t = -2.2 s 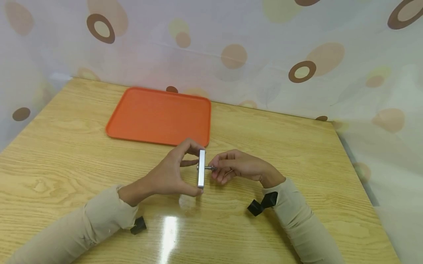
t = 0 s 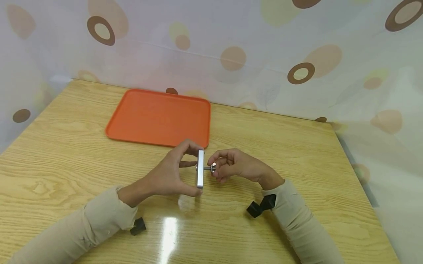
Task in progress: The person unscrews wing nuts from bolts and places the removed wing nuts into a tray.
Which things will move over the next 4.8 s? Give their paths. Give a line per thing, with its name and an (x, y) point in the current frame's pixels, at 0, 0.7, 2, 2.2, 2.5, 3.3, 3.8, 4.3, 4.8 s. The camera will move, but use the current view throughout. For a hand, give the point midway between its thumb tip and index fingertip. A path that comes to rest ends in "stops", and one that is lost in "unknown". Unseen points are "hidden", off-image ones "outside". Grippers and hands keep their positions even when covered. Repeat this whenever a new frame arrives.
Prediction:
right hand: (218, 168) (220, 153) (220, 163) (221, 156) (218, 160) stops

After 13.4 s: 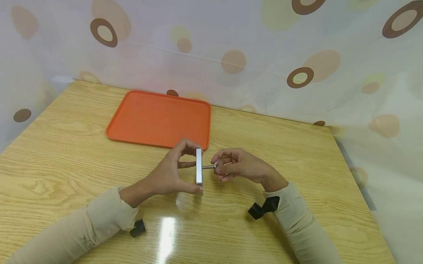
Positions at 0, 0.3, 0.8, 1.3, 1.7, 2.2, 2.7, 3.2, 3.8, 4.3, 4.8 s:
right hand: (220, 166) (221, 163) (220, 166) (221, 164) (220, 162) (220, 167) (221, 157) (220, 167) stops

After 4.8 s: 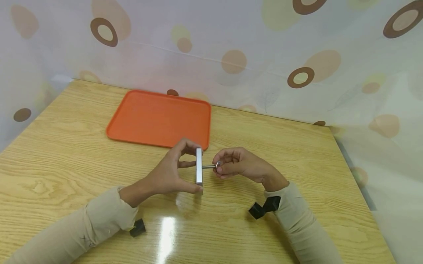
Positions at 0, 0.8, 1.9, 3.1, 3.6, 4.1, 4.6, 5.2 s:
metal wing nut: (218, 166) (218, 167) (220, 166) (220, 147) (202, 125) (194, 126) stops
right hand: (221, 166) (219, 164) (219, 159) (225, 147) (208, 127) (200, 126) (204, 120) (222, 130)

